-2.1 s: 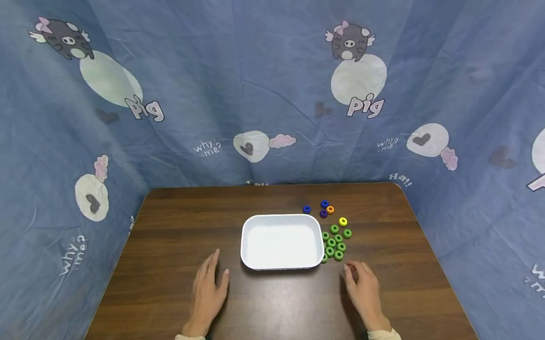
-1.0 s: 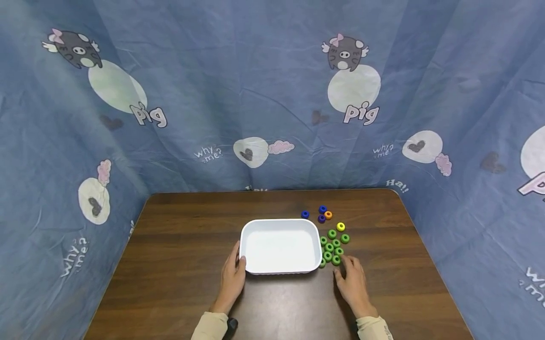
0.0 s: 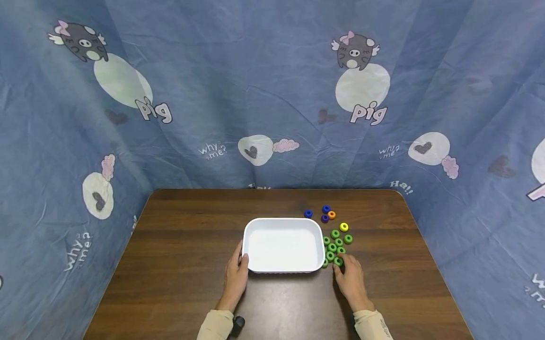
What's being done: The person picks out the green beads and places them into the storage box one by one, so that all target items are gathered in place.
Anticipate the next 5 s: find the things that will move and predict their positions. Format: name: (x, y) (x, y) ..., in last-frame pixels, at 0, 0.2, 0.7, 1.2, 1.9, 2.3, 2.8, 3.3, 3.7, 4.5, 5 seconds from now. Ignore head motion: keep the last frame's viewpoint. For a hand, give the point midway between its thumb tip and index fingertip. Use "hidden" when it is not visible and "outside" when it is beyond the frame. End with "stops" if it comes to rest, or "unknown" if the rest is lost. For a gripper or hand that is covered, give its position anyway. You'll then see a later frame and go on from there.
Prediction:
green ring bead: (338, 261) (337, 262) (337, 258) (326, 239) (300, 241) (293, 246) (290, 248) stops
right hand: (328, 259) (327, 260) (328, 256) (315, 239) (290, 241) (282, 246) (279, 247) (281, 249) (279, 249) (279, 248) (289, 227)

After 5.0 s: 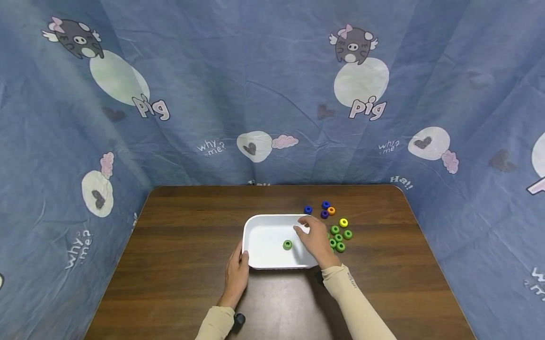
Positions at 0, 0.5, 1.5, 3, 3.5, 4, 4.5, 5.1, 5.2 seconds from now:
right hand: (288, 224) (307, 227) (319, 244) (325, 251) stops

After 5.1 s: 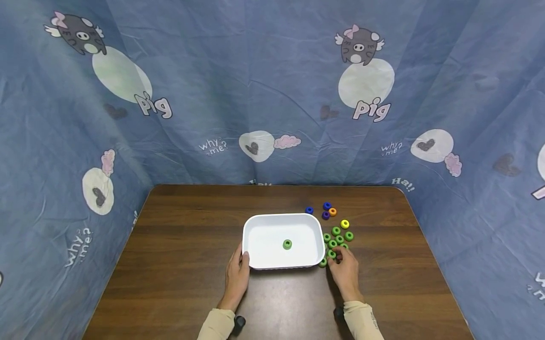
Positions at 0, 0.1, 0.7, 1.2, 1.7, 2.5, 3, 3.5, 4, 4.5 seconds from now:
green ring bead: (332, 254) (332, 254) (337, 247) (333, 236) (319, 236) (304, 238) (297, 240) (295, 244) stops
right hand: (322, 253) (322, 253) (328, 246) (322, 235) (309, 236) (293, 237) (287, 239) (286, 244) stops

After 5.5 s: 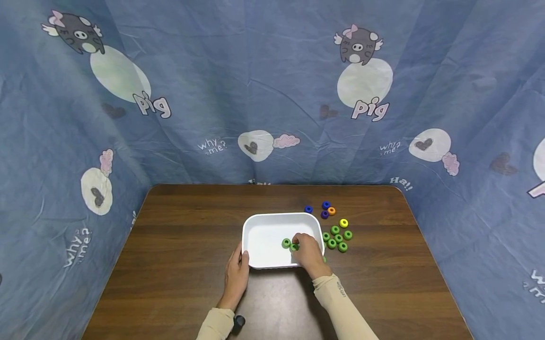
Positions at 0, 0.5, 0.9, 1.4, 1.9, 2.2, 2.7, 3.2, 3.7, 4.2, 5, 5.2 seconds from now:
right hand: (287, 248) (287, 236) (293, 235) (311, 232) (321, 239) (322, 246) (317, 250) (316, 251) (315, 252) (312, 255) (311, 259) (312, 260)

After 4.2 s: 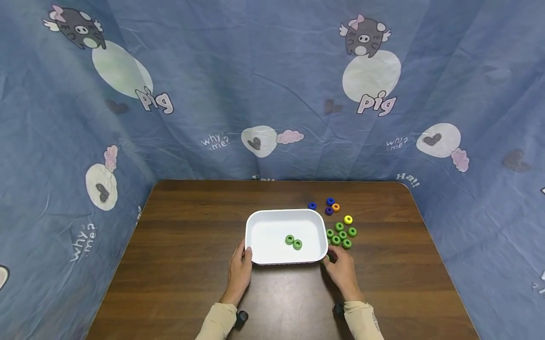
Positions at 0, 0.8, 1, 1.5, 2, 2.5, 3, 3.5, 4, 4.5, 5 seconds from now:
green ring bead: (324, 259) (325, 259) (325, 260) (325, 259) (326, 260) (330, 258) (335, 250) (337, 237) (332, 227) (318, 226) (309, 228)
right hand: (315, 252) (314, 256) (315, 257) (314, 257) (315, 257) (319, 255) (325, 248) (326, 235) (322, 226) (307, 225) (299, 228)

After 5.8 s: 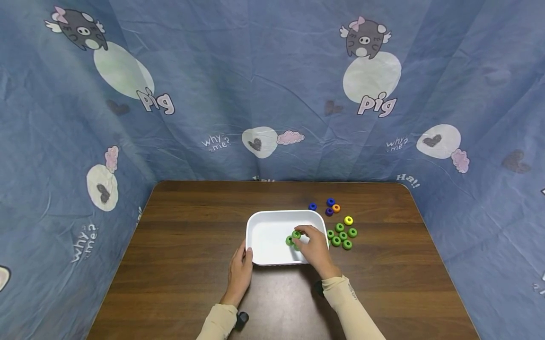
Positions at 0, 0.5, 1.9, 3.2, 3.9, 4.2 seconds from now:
green ring bead: (296, 234) (293, 236) (286, 244) stops
right hand: (286, 233) (283, 235) (275, 244) (278, 242) stops

